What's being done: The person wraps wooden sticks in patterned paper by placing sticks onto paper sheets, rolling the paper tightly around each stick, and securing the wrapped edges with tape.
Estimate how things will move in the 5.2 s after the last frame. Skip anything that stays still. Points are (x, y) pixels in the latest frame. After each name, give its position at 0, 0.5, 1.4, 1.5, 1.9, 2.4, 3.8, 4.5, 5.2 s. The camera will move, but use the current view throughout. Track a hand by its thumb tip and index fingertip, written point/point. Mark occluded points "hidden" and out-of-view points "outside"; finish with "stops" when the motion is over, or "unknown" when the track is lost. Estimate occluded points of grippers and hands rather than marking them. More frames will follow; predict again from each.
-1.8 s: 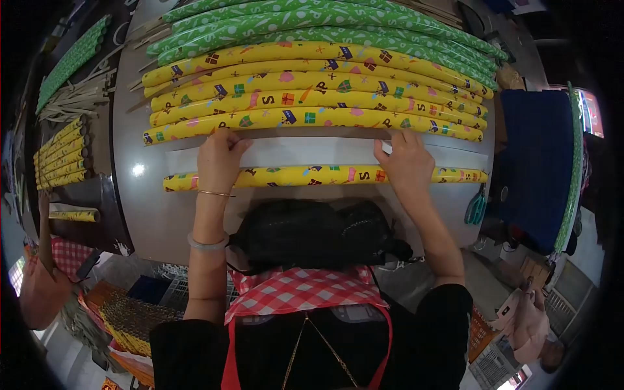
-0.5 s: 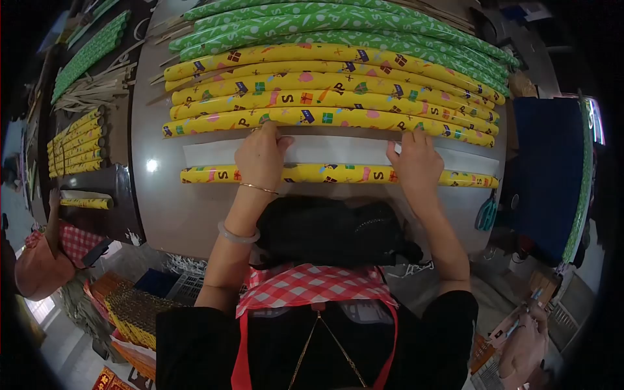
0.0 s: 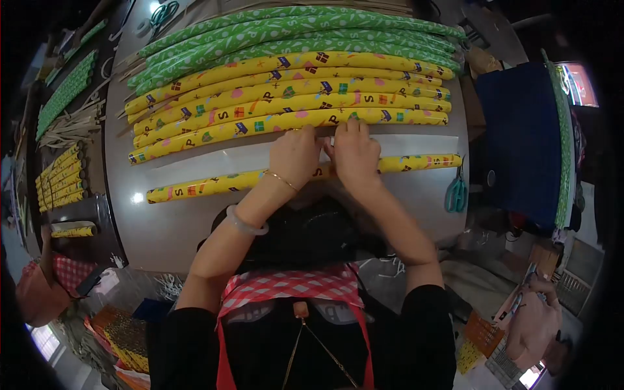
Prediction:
yellow patterned paper roll with loose white flap: (310, 170) (325, 168) (342, 160) (342, 160) (341, 160) (337, 162) (354, 156) (375, 151) (371, 150)
white tape roll: (330, 142) (332, 143) (443, 142) (443, 142) (438, 139) (428, 138) (433, 141) (471, 142) (464, 141)
right hand: (332, 140)/(344, 134) (331, 144)/(347, 139) (434, 140)/(440, 140) (433, 140)/(439, 139) (428, 137)/(439, 138) (423, 138)/(436, 133) (428, 144)/(442, 136) (462, 138)/(473, 143) (456, 138)/(467, 137)

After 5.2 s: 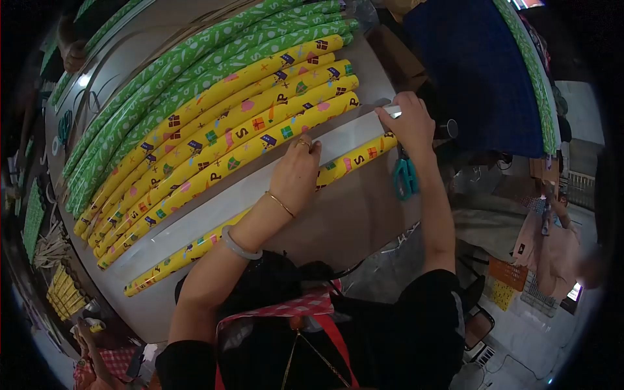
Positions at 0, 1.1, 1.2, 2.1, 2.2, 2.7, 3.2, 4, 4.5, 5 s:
yellow patterned paper roll with loose white flap: (258, 195) (292, 173) stops
white tape roll: (393, 111) (382, 100) (383, 107) (381, 97) (379, 96) (385, 92) (385, 95) (383, 96) (394, 86) (245, 166)
teal-handled scissors: (405, 175) (405, 175) (405, 175) (428, 164) (428, 159) (412, 146) (405, 142) (402, 142) (404, 142) (409, 123)
left hand: (314, 160)/(314, 150) (406, 121)/(394, 115) (399, 118)/(391, 113) (396, 122)/(388, 113) (395, 121)/(388, 111) (398, 116)/(391, 108) (394, 116)/(391, 107) (391, 114)/(387, 107) (404, 110)/(402, 99) (266, 227)/(258, 203)
right hand: (379, 113)/(396, 104) (390, 123)/(421, 86) (402, 133)/(431, 98) (427, 181)/(438, 151) (427, 178)/(435, 149) (416, 159)/(413, 137) (411, 152)/(407, 134) (406, 151)/(402, 135) (408, 151)/(405, 135) (409, 136)/(413, 115)

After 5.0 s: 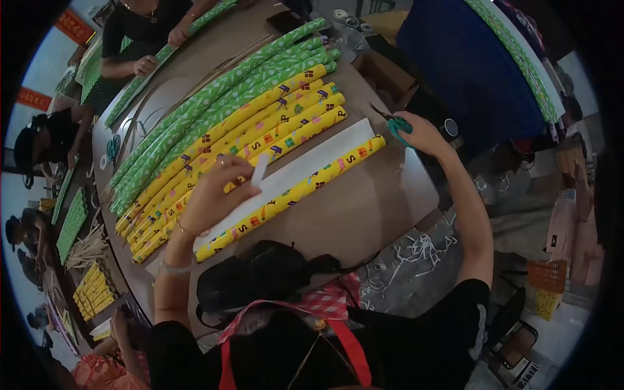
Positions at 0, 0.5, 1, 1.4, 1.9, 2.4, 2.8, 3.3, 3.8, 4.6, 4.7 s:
yellow patterned paper roll with loose white flap: (291, 190) (291, 190) (291, 190) (291, 190) (251, 204) (253, 205) (257, 207) (257, 209) (256, 207) (240, 206) (241, 206)
white tape roll: (259, 171) (355, 204) (365, 197) stops
teal-handled scissors: (394, 123) (360, 105) (364, 112) stops
left hand: (261, 193)/(257, 177) (333, 236)/(337, 223) (311, 267)/(308, 256) (150, 290)/(148, 285) (150, 267)/(150, 268) (151, 266)/(151, 268) (154, 263)/(153, 264) (153, 264)/(153, 265) (153, 265)/(152, 266) (149, 274)/(147, 268) (149, 273)/(147, 267)
right hand: (395, 133)/(398, 116) (364, 111)/(365, 94) (367, 137)/(367, 128) (185, 255)/(185, 248) (159, 257)/(159, 255) (175, 245)/(175, 244) (219, 212)/(220, 210) (201, 240)/(185, 237) (175, 261)/(173, 258) (147, 268)/(146, 266) (147, 269)/(146, 267)

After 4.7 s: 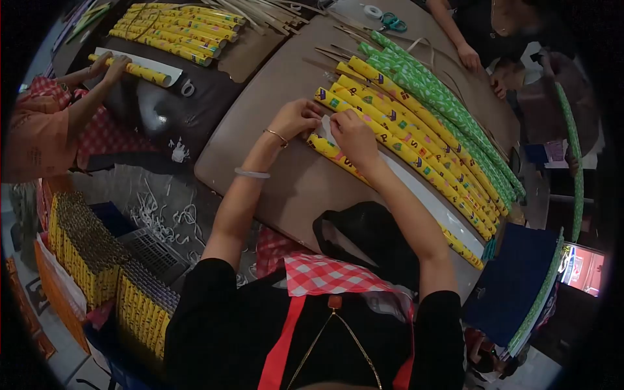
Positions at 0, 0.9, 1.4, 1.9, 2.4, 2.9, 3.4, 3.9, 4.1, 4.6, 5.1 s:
thin flat wooden stick: hidden hidden hidden hidden hidden hidden hidden hidden hidden (386, 96) (441, 133)
white tape backing strip: hidden hidden hidden hidden (332, 123) (362, 138) (440, 215) (461, 236) (460, 231) hidden hidden
left hand: (319, 122)/(319, 114) (318, 124)/(318, 115) (319, 122)/(318, 114) (319, 123)/(318, 115) (318, 124)/(318, 116) (318, 123)/(316, 116) (320, 122)/(315, 115) (316, 121)/(312, 113) (316, 121)/(313, 113) (321, 66)/(323, 57) (376, 105)/(377, 99)
right hand: (333, 123)/(335, 120) (325, 120)/(329, 119) (326, 120)/(329, 119) (326, 119)/(329, 119) (328, 119)/(333, 120) (374, 141)/(376, 145) (464, 229)/(465, 232) (488, 258)/(490, 254) (491, 266)/(495, 261) (500, 274)/(504, 271) (488, 239)/(494, 234)

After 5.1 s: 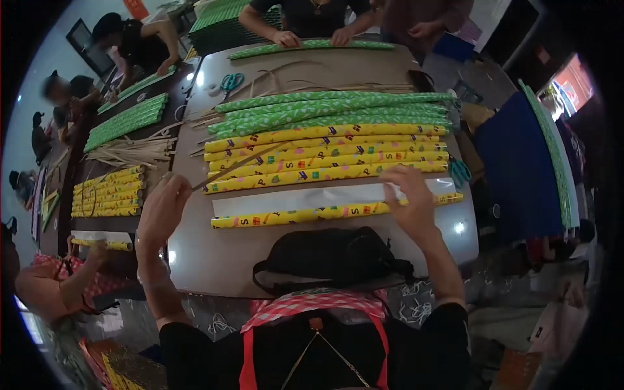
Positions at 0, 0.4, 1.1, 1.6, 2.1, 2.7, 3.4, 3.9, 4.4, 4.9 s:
thin flat wooden stick: (255, 156) (208, 202) (365, 248) (325, 249) (338, 249) (319, 246) (290, 229) (265, 246) (240, 217) (243, 214)
left hand: (186, 192)/(183, 189) (99, 272)/(99, 271) (238, 235)/(233, 239) (224, 246)/(228, 244) (241, 246)/(248, 249) (231, 247)/(239, 249) (207, 232)/(212, 237) (213, 249)/(220, 256) (208, 220)/(211, 217) (208, 213)/(212, 213)
right hand: (388, 187)/(387, 178) (237, 198)/(232, 180) (475, 244)/(477, 248) (426, 240)/(422, 236) (422, 236)/(423, 241) (423, 230)/(425, 236) (405, 223)/(408, 225) (322, 237)/(313, 223) (247, 232)/(248, 227) (248, 215)/(252, 212)

